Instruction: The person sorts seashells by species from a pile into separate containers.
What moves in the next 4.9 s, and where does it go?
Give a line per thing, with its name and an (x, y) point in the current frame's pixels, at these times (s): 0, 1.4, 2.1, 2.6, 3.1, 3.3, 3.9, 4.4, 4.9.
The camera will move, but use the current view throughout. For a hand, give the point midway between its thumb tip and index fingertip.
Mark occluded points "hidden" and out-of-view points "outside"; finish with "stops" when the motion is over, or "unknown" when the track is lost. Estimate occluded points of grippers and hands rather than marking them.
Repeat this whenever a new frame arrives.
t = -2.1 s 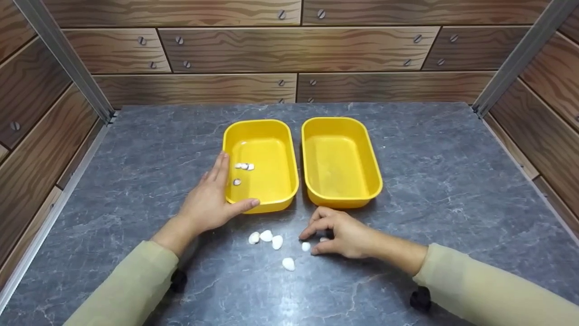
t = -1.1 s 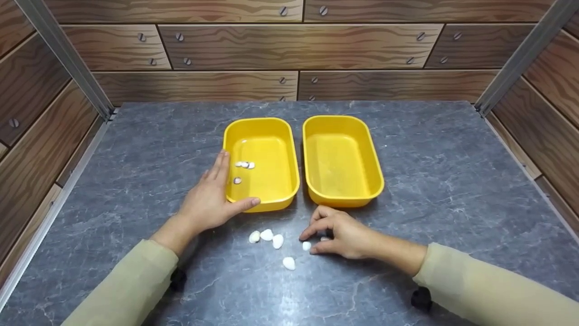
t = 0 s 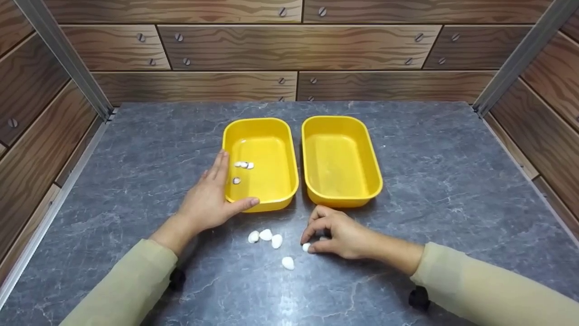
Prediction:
small white seashell: (306, 246) (305, 247) (298, 219) (278, 161) (264, 150) (261, 150) (258, 157) stops
right hand: (313, 249) (312, 249) (306, 223) (287, 165) (275, 155) (271, 155) (279, 142) (328, 136) (362, 164)

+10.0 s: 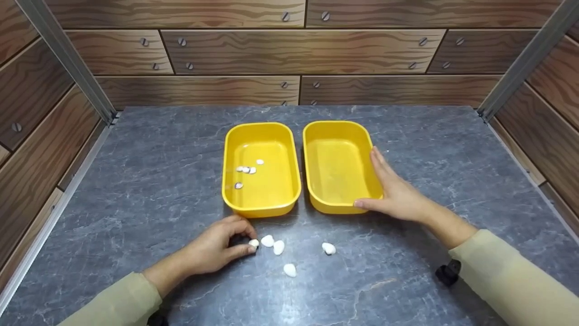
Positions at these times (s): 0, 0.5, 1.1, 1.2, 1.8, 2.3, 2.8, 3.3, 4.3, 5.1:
large white seashell: (253, 243) (252, 240) (261, 238) (264, 234) (296, 178) (320, 152) (334, 151) (334, 154) (322, 174) (322, 174)
left hand: (266, 248) (265, 245) (273, 243) (276, 239) (306, 185) (331, 158) (344, 156) (345, 158) (335, 164) (291, 229)

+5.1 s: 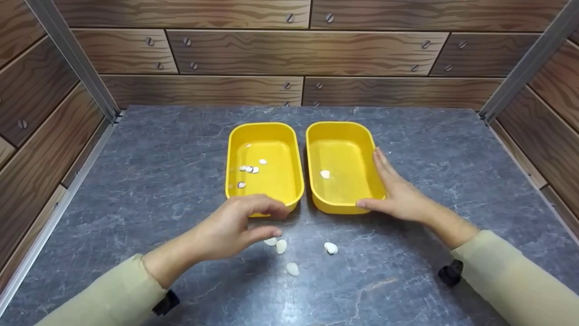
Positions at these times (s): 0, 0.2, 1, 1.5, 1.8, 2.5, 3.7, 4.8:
left hand: (294, 227) (286, 237) (280, 245) (282, 245) (282, 245) (280, 248) (279, 252) (283, 237)

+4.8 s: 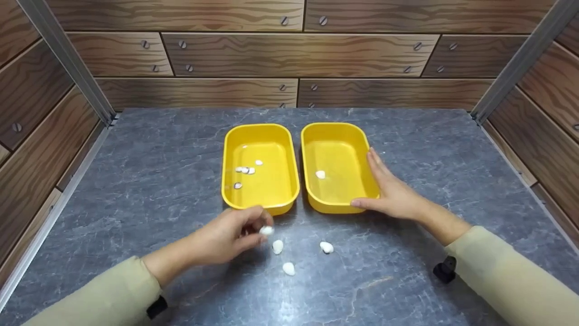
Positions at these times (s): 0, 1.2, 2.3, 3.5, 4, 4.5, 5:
large white seashell: (267, 231) (322, 148) (337, 168) (347, 191) stops
left hand: (279, 236) (330, 156) (346, 172) (317, 213) (289, 246) stops

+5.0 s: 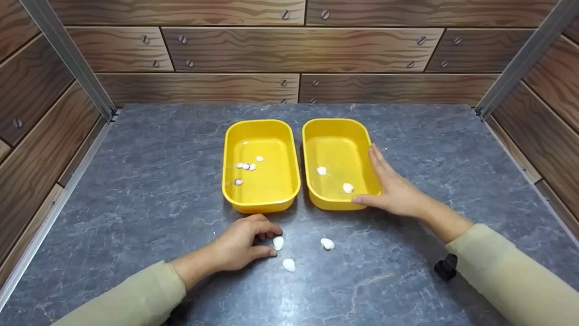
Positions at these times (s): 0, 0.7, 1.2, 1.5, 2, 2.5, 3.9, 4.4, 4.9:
large white seashell: (278, 243) (279, 243) (278, 244) (278, 245) (278, 245) (281, 243) (337, 153) (338, 153) (338, 170)
left hand: (289, 246) (290, 247) (290, 247) (289, 248) (289, 250) (292, 248) (346, 160) (346, 160) (347, 154)

